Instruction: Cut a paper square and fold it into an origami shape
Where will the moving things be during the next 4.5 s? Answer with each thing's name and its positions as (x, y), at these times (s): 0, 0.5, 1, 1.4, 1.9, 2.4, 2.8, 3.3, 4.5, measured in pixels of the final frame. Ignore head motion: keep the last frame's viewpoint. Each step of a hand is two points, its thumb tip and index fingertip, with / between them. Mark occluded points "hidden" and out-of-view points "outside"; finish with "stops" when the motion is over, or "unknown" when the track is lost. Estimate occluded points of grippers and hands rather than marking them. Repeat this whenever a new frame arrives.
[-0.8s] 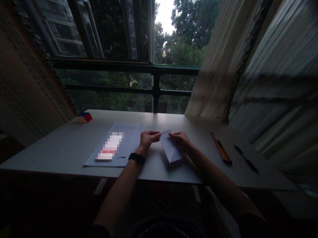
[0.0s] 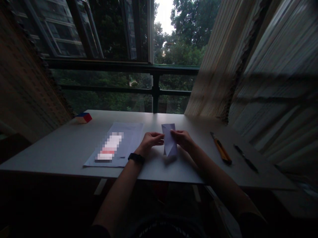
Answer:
folded white origami paper: (169, 139) (169, 139) (166, 137) (168, 136) (167, 135) (165, 132) (164, 134) (167, 134) (171, 130)
left hand: (164, 135)/(164, 136) (166, 136)/(165, 137) (163, 135)/(162, 135) (163, 134)/(163, 135) (163, 133)/(164, 135) (157, 127)/(159, 132) (162, 133)/(161, 132) (163, 134)/(162, 132) (162, 134)/(162, 129)

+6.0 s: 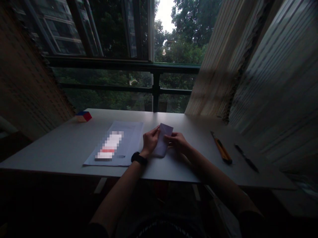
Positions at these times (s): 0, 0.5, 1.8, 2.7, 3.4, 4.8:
folded white origami paper: (162, 140) (163, 140) (166, 147) (168, 147) (168, 145) (166, 144)

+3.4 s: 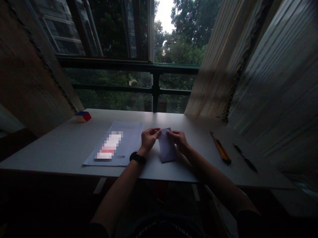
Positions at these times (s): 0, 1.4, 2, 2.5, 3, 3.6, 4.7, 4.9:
folded white origami paper: (167, 145) (165, 144) (165, 141) (163, 139) (167, 153) (169, 151) (172, 151) (173, 152)
left hand: (162, 131)/(161, 129) (160, 131)/(158, 129) (156, 128)/(154, 128) (154, 127)/(151, 126) (164, 137)/(163, 138) (166, 139)/(164, 140) (168, 144)/(168, 145) (168, 144)/(167, 146)
right hand: (168, 132)/(169, 137) (167, 131)/(169, 139) (166, 133)/(169, 140) (165, 134)/(168, 140) (170, 145)/(175, 147) (173, 143)/(177, 146) (173, 141)/(174, 142) (175, 140)/(176, 141)

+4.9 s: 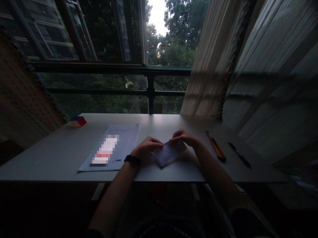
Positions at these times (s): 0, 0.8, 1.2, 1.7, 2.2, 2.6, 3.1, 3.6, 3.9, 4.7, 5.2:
folded white origami paper: (170, 153) (168, 146) (166, 149) (165, 142) (167, 150) (168, 151) (180, 144) (168, 147) (167, 143) (161, 141) (164, 134)
left hand: (164, 146)/(164, 148) (164, 140)/(163, 141) (164, 141)/(162, 143) (160, 137)/(160, 138) (163, 142)/(163, 143) (164, 143)/(164, 145) (162, 140)/(162, 142) (163, 140)/(162, 143) (161, 137)/(159, 140) (160, 136)/(158, 137) (167, 144)/(160, 130)
right hand: (171, 141)/(172, 142) (171, 137)/(171, 138) (174, 142)/(173, 143) (179, 130)/(174, 129) (168, 139)/(168, 140) (169, 139)/(170, 140) (182, 134)/(184, 135) (172, 137)/(173, 138) (178, 132)/(179, 133) (168, 133)/(168, 136) (167, 130)/(166, 131)

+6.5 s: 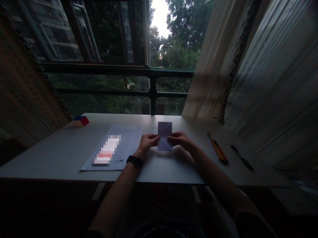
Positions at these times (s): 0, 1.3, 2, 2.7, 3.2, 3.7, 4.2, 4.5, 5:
folded white origami paper: (165, 136) (164, 139) (163, 138) (164, 137) (163, 128) (163, 132) (165, 137) (166, 142) (162, 135)
right hand: (169, 138)/(167, 138) (167, 137)/(167, 138) (168, 138)/(166, 135) (170, 138)/(166, 133) (163, 139)/(161, 133) (167, 133)/(167, 134) stops

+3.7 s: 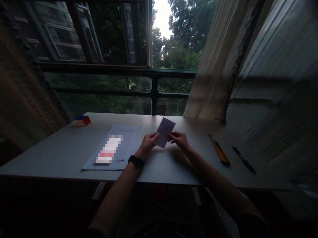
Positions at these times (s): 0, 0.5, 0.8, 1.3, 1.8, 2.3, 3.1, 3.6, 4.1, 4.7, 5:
folded white origami paper: (164, 132) (166, 137) (167, 142) (163, 136) (165, 136) (165, 136) (166, 140) (168, 143) stops
left hand: (161, 133)/(162, 134) (163, 137)/(161, 134) (162, 138)/(161, 135) (157, 131)/(157, 133) (161, 135)/(158, 134) (159, 133)/(157, 130) (162, 137)/(161, 134) (164, 138)/(162, 135) stops
right hand: (168, 134)/(168, 135) (171, 139)/(168, 135) (173, 139)/(169, 136) (174, 137)/(168, 134) (167, 140)/(166, 129) (167, 141)/(165, 133) (166, 140)/(166, 129) (166, 138)/(166, 135) stops

